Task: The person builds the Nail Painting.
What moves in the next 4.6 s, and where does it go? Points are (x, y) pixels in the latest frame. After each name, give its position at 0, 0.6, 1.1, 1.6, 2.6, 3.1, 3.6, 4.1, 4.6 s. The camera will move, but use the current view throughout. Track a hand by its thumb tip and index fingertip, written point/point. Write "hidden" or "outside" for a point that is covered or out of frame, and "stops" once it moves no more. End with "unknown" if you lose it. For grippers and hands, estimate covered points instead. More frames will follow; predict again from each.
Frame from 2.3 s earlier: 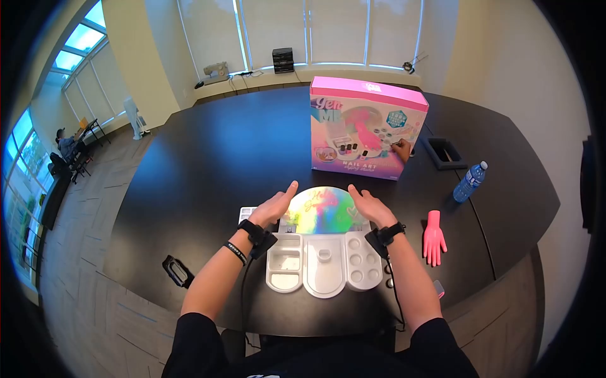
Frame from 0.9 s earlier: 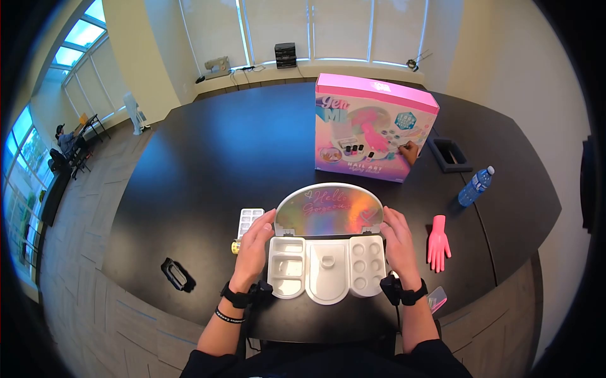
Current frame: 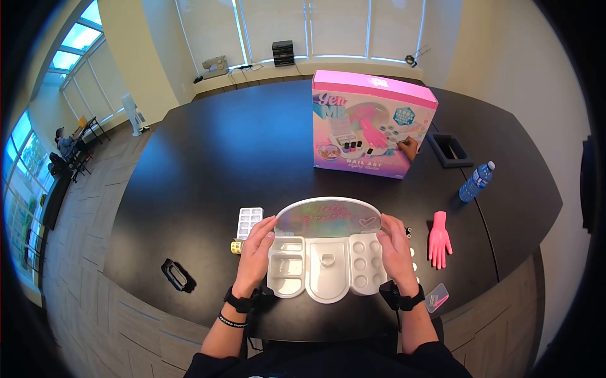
pink practice hand: (439, 240) (439, 240) (439, 240) (439, 240) (439, 240) (439, 240) (439, 238) (440, 235) (453, 231)
left hand: (269, 232)/(276, 218) (268, 234)/(276, 221) (269, 236)/(275, 224) (272, 240)/(275, 227) (268, 247)/(271, 232) (265, 253)/(267, 237) (264, 254)/(267, 240) (266, 256)/(270, 243) (270, 257)/(273, 244)
right hand: (379, 231)/(381, 214) (376, 234)/(380, 217) (374, 236)/(380, 218) (372, 238)/(379, 221) (410, 234)/(421, 212) (440, 238)/(457, 219) (431, 252)/(446, 231) (431, 249)/(447, 228) (439, 250)/(460, 224)

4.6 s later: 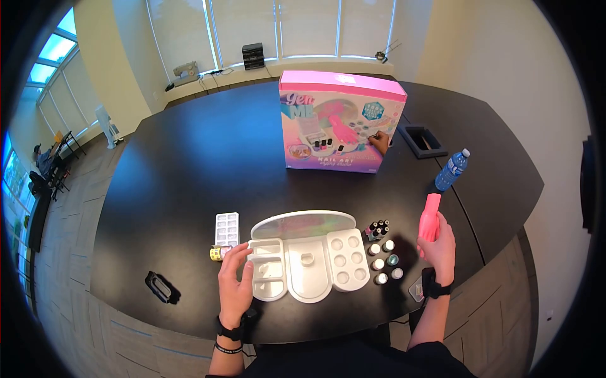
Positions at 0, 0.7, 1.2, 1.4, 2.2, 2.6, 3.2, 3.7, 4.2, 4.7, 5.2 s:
pink practice hand: (430, 220) (366, 240) (329, 256) (323, 257) (312, 261) stops
left hand: (248, 261)/(250, 248) (309, 286)/(307, 254) (323, 301)/(325, 259) (319, 299)/(319, 261) (303, 295)/(306, 262) (301, 292)/(303, 259) (298, 292)/(299, 258) (298, 291)/(298, 256) (302, 284)/(300, 250) (305, 281)/(300, 248) (297, 280)/(290, 246)
right hand: (419, 240)/(438, 212) (354, 264)/(379, 215) (320, 287)/(336, 236) (314, 287)/(330, 238) (315, 281)/(320, 247) (314, 280)/(319, 248) (312, 279)/(315, 251) (312, 278)/(316, 253) (309, 280)/(313, 249) (308, 280)/(312, 250) (319, 277)/(324, 248)

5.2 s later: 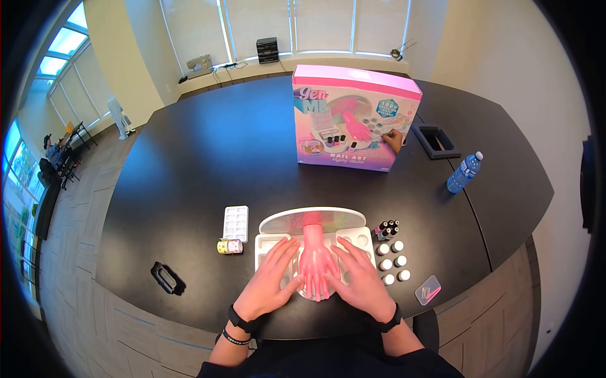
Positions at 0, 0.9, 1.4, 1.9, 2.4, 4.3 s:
white compartment case of nail tips: (236, 223) (236, 223) (236, 223) (241, 220) (238, 204) (270, 235)
left hand: (303, 277)/(298, 242) (245, 258)/(243, 242) (245, 235)/(236, 205) (250, 233)/(239, 203) (247, 219)/(233, 182) (284, 242)/(261, 217)
right hand: (325, 275)/(333, 246) (351, 266)/(357, 247) (363, 264)/(368, 249) (366, 265)/(371, 252) stops

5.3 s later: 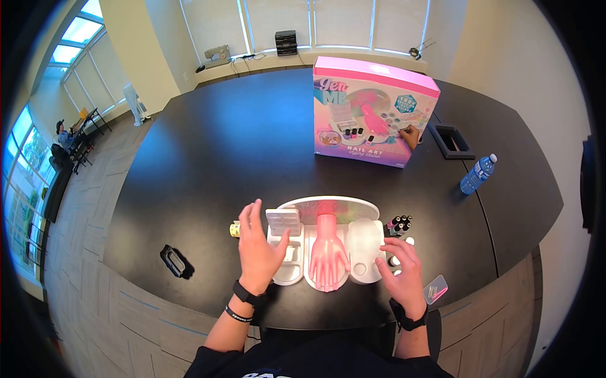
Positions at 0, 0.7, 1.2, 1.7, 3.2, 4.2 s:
yellow sticker roll: (235, 229) (235, 229) (232, 226) (246, 231) (278, 252) (277, 251)
left hand: (284, 228)/(258, 198) (233, 233)/(237, 211) (233, 231)/(232, 215) (249, 238)/(245, 226) (276, 254)/(275, 252) (246, 221)/(245, 216)

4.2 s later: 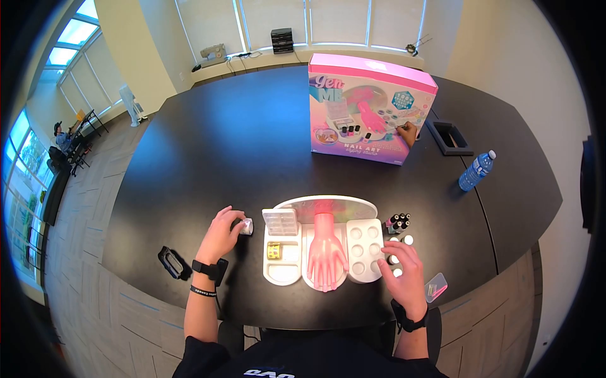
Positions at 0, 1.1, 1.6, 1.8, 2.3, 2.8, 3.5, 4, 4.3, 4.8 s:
white and pink sticker roll: (246, 226) (246, 231) (256, 240) (273, 246) (289, 251) stops
left hand: (243, 221)/(242, 216) (248, 232)/(243, 224) (256, 239)/(254, 230) (272, 246)/(271, 239) (288, 252)/(288, 246) (291, 253)/(289, 246) (292, 254)/(291, 245) (289, 253)/(286, 243) stops
right hand: (379, 260)/(384, 249) (379, 261)/(384, 250) (377, 262)/(382, 251) (376, 263)/(382, 252) (380, 264)/(386, 253) (381, 263)/(386, 252) (411, 237)/(416, 220) (402, 230)/(400, 209) (396, 230)/(396, 210) (392, 220)/(398, 214)

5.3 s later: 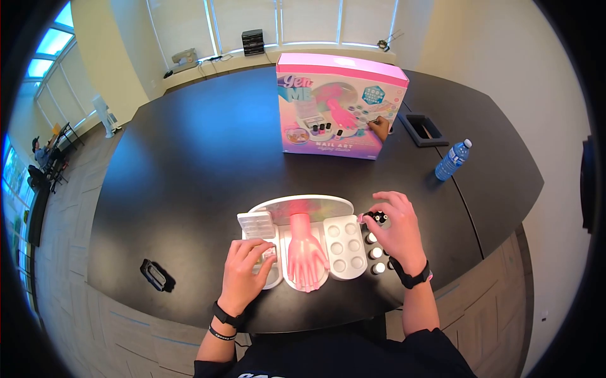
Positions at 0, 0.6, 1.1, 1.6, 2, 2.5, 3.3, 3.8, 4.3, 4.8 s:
light pink nail polish bottle with black cap: (365, 217) (315, 261) (288, 263) (251, 266) (249, 270) (249, 272) (249, 272) (251, 274) hidden hidden
hot pink nail polish bottle with black cap: hidden hidden hidden hidden hidden (378, 215) (379, 212) (375, 205) (324, 251) (302, 270)
left hand: (272, 255)/(271, 243) (312, 273)/(311, 253) (291, 269)/(291, 253) (254, 272)/(253, 257) (251, 274)/(251, 262) (253, 274)/(250, 264) (252, 276)/(250, 263) (248, 268)/(241, 258) (294, 273)/(291, 259) (302, 275)/(296, 259)
right hand: (367, 217)/(375, 212) (314, 264)/(320, 253) (307, 265)/(310, 252) (350, 242)/(354, 231) (372, 224)/(374, 213) (383, 208)/(381, 202) (380, 210)/(380, 205) (383, 205)/(382, 197) (331, 255)/(331, 242) (306, 274)/(301, 259)

